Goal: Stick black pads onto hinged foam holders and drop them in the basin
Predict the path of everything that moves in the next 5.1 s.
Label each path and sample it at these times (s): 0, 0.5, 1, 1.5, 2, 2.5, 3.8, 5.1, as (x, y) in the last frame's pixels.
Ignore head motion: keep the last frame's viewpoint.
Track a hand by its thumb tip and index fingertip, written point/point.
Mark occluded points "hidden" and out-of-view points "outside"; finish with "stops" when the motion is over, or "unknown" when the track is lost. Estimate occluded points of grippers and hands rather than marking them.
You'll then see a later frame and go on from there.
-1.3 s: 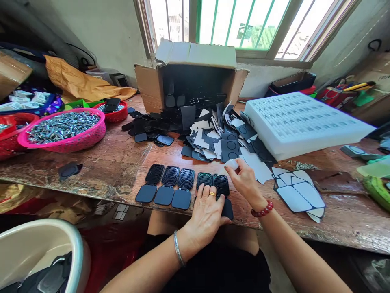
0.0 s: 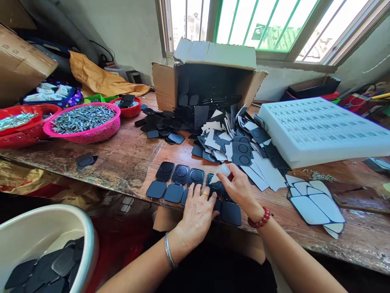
small white glue bottle: (222, 171) (236, 164) (211, 160) (204, 167) (212, 158) (197, 154) hidden (166, 150)
left hand: (216, 211)/(216, 194) (211, 206)/(210, 188) (198, 197)/(196, 190) (197, 198)/(196, 187) (198, 198)/(196, 188) (182, 192)/(181, 185) (170, 186)/(170, 177) (166, 186)/(165, 179)
right hand: (219, 173)/(223, 176) (228, 162)/(234, 167) (206, 158)/(211, 161) (201, 168)/(207, 172) (207, 158)/(212, 162) (191, 153)/(196, 156) unknown

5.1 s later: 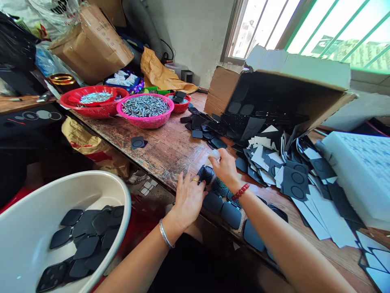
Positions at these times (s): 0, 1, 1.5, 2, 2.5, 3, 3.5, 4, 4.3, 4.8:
small white glue bottle: (214, 155) (320, 228) (365, 267) outside outside outside (378, 253) (366, 244) (378, 250) (357, 245)
black hinged holder: (197, 131) (197, 131) (227, 163) (300, 244) (340, 271) (321, 266) stops
left hand: (205, 191)/(205, 183) (200, 154)/(199, 150) unknown
right hand: (211, 157)/(214, 159) (321, 226)/(317, 223) (361, 266)/(356, 257) outside outside (380, 252)/(368, 252) (360, 239)/(352, 241) (347, 231)/(341, 233) (353, 236)/(353, 240) (334, 233)/(332, 236)

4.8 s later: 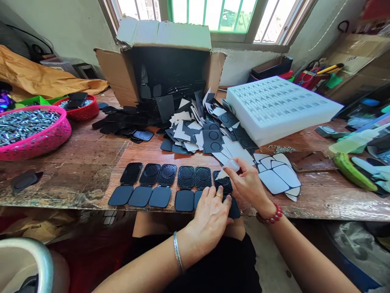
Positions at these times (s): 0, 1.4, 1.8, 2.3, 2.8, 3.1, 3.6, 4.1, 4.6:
small white glue bottle: (230, 168) (330, 180) (344, 187) (344, 182) (340, 183) stops
silver magnet ring: hidden hidden hidden hidden hidden hidden hidden (234, 160) (222, 174)
left hand: (233, 219)/(230, 197) (227, 220)/(229, 196) (212, 217)/(219, 208) (194, 214)/(200, 206) (190, 210)/(194, 203) (183, 213)/(188, 206) (176, 207)/(181, 202) (202, 200)/(205, 191) (222, 202)/(218, 189)
right hand: (225, 166)/(227, 168) (327, 185)/(329, 182) (328, 181)/(345, 188) (330, 180)/(343, 186) (304, 149)/(301, 151) (271, 107)/(267, 111) (260, 97)/(265, 99) (238, 157)/(236, 159) (231, 180)/(225, 179)

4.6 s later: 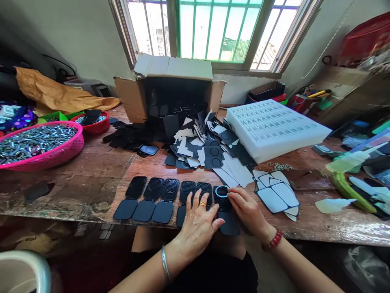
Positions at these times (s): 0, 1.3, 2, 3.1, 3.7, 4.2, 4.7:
left hand: (222, 219)/(218, 206) (198, 214)/(199, 202) (203, 212)/(201, 200) (203, 206)/(199, 192) (181, 228)/(184, 212) (173, 220)/(177, 206) (189, 212)/(186, 199)

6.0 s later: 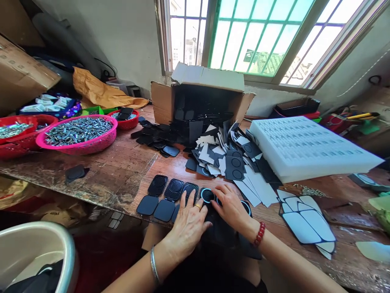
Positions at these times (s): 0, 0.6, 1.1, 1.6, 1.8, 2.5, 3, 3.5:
silver magnet ring: hidden hidden hidden hidden (311, 143) (191, 186) (188, 187) (187, 188)
left hand: (209, 222)/(208, 210) (209, 223)/(207, 208) (203, 219)/(206, 208) (187, 220)/(189, 212) (181, 217)/(184, 209) (191, 213)/(189, 204) stops
right hand: (213, 200)/(208, 193) (209, 201)/(208, 193) (255, 160)/(252, 163) (308, 139)/(309, 147) (302, 136)/(304, 144) (192, 182)/(197, 185) (189, 181)/(194, 186) (194, 192)/(192, 198)

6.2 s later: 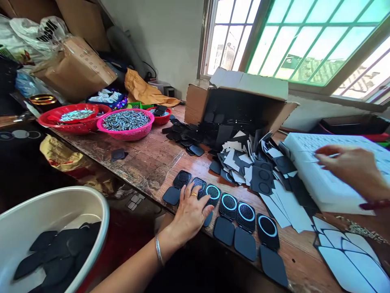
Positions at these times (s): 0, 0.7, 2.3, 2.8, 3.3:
silver magnet ring: hidden hidden hidden (237, 172) (185, 174)
left hand: (209, 205)/(209, 197) (192, 193)/(191, 186) unknown

